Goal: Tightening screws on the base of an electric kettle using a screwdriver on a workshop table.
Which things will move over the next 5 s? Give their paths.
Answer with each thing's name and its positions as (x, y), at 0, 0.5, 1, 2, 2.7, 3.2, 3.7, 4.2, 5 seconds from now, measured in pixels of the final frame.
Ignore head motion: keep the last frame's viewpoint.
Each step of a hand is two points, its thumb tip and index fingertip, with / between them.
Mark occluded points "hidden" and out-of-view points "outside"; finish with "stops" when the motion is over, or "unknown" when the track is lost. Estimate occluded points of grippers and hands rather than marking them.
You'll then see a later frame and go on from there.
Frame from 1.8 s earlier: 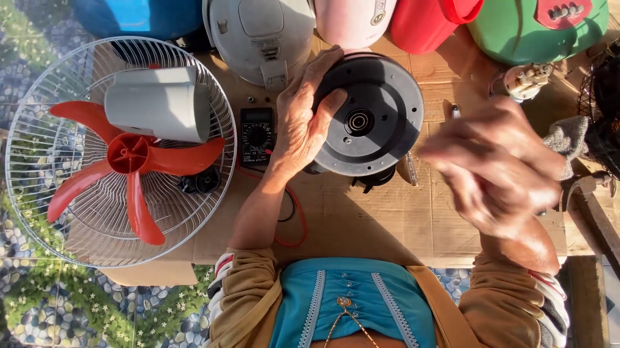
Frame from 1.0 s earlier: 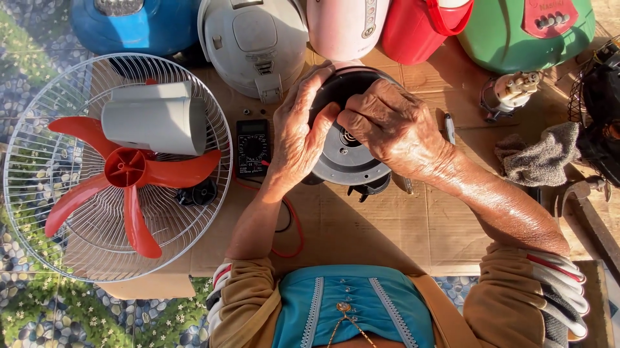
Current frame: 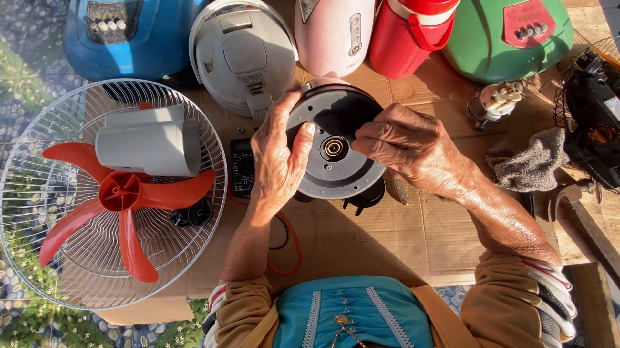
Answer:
left hand: (307, 123)/(301, 93) (309, 122)/(303, 91) (307, 119)/(300, 88) (300, 118)/(293, 87) (310, 119)/(303, 87) (296, 116)/(287, 84) (296, 115)/(287, 84) (302, 118)/(289, 88) (295, 120)/(283, 87)
right hand: (365, 147)/(358, 145) (355, 147)/(352, 141) (360, 137)/(359, 134) (348, 126)/(360, 124) (354, 129)/(365, 132) (334, 123)/(349, 122) (339, 112)/(355, 119) (357, 123)/(368, 79) (350, 128)/(352, 80)

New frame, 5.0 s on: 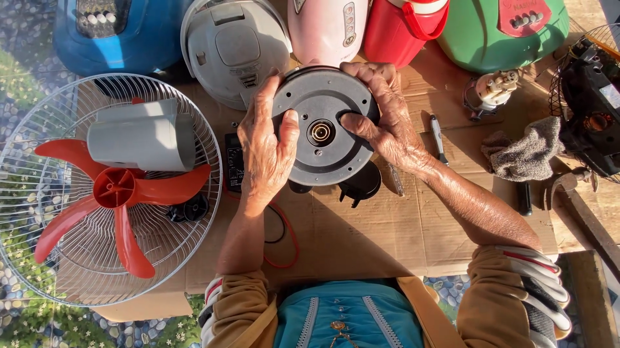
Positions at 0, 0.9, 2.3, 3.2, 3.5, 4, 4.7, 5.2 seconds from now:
electric kettle with black base: (323, 127) (323, 139) (326, 141) (326, 142) (326, 141) (331, 140) stops
clear-handled screwdriver: (394, 176) (394, 176) (407, 151) (403, 144) (362, 164) (359, 158) (362, 154) (370, 147)
small metal screw: (345, 128) (345, 128) (345, 128) (343, 142) (342, 141) (349, 140) stops
left hand: (289, 111)/(276, 77) (313, 124)/(289, 88) (316, 125)/(290, 87) (316, 125)/(293, 88) (315, 123)/(298, 86) (319, 125)/(302, 89) (326, 128)/(304, 92) (320, 122)/(303, 87)
right hand: (344, 119)/(346, 70) (388, 139)/(382, 103) (422, 154)/(451, 141) (412, 151)/(431, 136) (370, 177)/(365, 182) (344, 168)/(349, 176) (352, 169)/(364, 161) (376, 162)/(380, 153)

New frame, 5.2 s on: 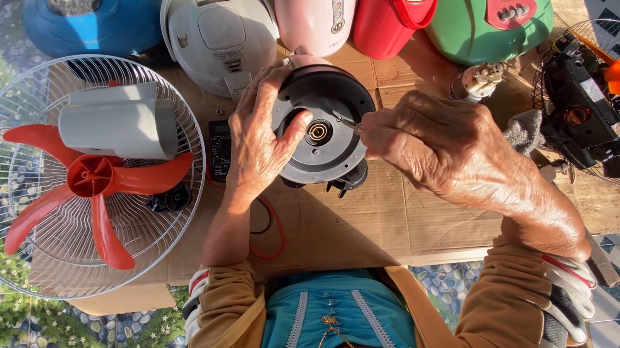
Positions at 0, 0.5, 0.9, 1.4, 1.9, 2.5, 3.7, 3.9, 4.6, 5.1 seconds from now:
clear-handled screwdriver: (360, 129) (356, 122) (349, 123) (359, 132) (364, 125) (346, 120) (338, 117) (353, 118) (335, 114) (338, 116)
left hand: (309, 105)/(291, 68) (304, 105)/(283, 68) (305, 106)/(284, 68) (310, 108)/(289, 72) (311, 108)/(290, 72) (296, 101)/(274, 64) stops
right hand: (366, 145)/(370, 135) (375, 114)/(368, 119) (374, 114)/(359, 122) (381, 114)/(349, 131) (365, 120)/(360, 116) (386, 115)/(362, 121) (337, 120)/(361, 123) (349, 115)/(342, 107) (359, 104)/(366, 118) (330, 125)/(374, 118)

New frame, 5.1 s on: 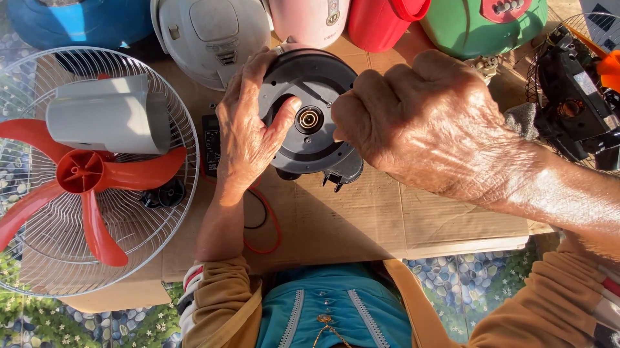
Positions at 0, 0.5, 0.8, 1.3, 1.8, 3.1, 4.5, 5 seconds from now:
clear-handled screwdriver: (334, 106) (337, 108) (338, 109) (342, 117) (341, 116) (360, 123) (342, 111) (375, 113)
left hand: (296, 93)/(273, 55) (298, 94)/(277, 56) (299, 95)/(279, 56) (297, 94)/(275, 56) (300, 95)/(275, 56) (304, 99)/(280, 59) (303, 96)/(283, 58) (308, 101)/(286, 61)
right hand: (327, 115)/(371, 108) (312, 124)/(381, 113) (372, 98)/(371, 108) (361, 123)/(362, 132) (342, 137)/(364, 127) (376, 117)/(362, 124) (366, 108)/(377, 112) (353, 118)/(367, 103)

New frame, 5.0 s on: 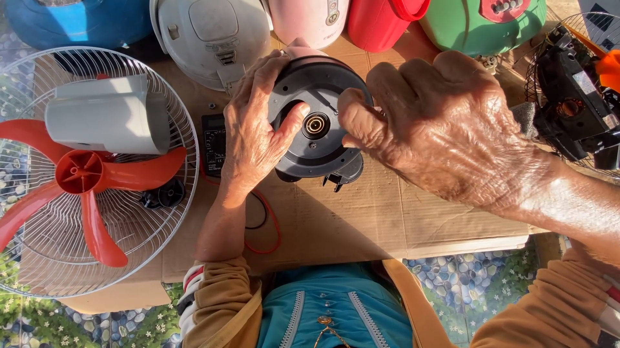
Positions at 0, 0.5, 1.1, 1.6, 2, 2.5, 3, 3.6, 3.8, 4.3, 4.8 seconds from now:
clear-handled screwdriver: (376, 112) (376, 117) (346, 115) (343, 114) (342, 113) (343, 116) (348, 116) (353, 119) (372, 122) (364, 126) (353, 117)
right hand: (354, 117)/(367, 102) (362, 120)/(354, 109) (368, 104)/(376, 110) (335, 129)/(391, 121) (349, 120)/(374, 120) (347, 119)/(384, 116) (392, 98)/(384, 117) (348, 133)/(389, 128) (386, 112)/(364, 115) (379, 115)/(356, 124) (369, 106)/(401, 125)

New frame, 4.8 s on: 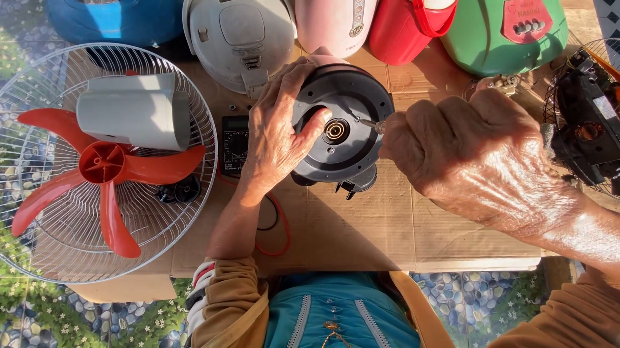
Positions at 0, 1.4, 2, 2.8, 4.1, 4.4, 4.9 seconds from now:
electric kettle with black base: (338, 124) (340, 124) (344, 123) (320, 109) (339, 126) (343, 127) (353, 132)
clear-handled screwdriver: (377, 126) (381, 126) (381, 127) (363, 100) (383, 123) (385, 108) (382, 113)
small metal screw: (356, 119) (358, 121) (363, 118) (332, 95) (352, 109) (353, 109) (367, 113)
left hand: (330, 106)/(312, 64) (332, 106)/(315, 64) (330, 105)/(333, 66) (316, 73)/(309, 46) (350, 81)/(324, 76) (346, 91)/(326, 65) (369, 90)/(340, 74)
right hand: (393, 116)/(423, 136) (376, 134)/(426, 136) (402, 126)/(410, 132) (403, 86)/(397, 96) (433, 112)/(441, 144) (401, 107)/(448, 137) (424, 107)/(415, 109)

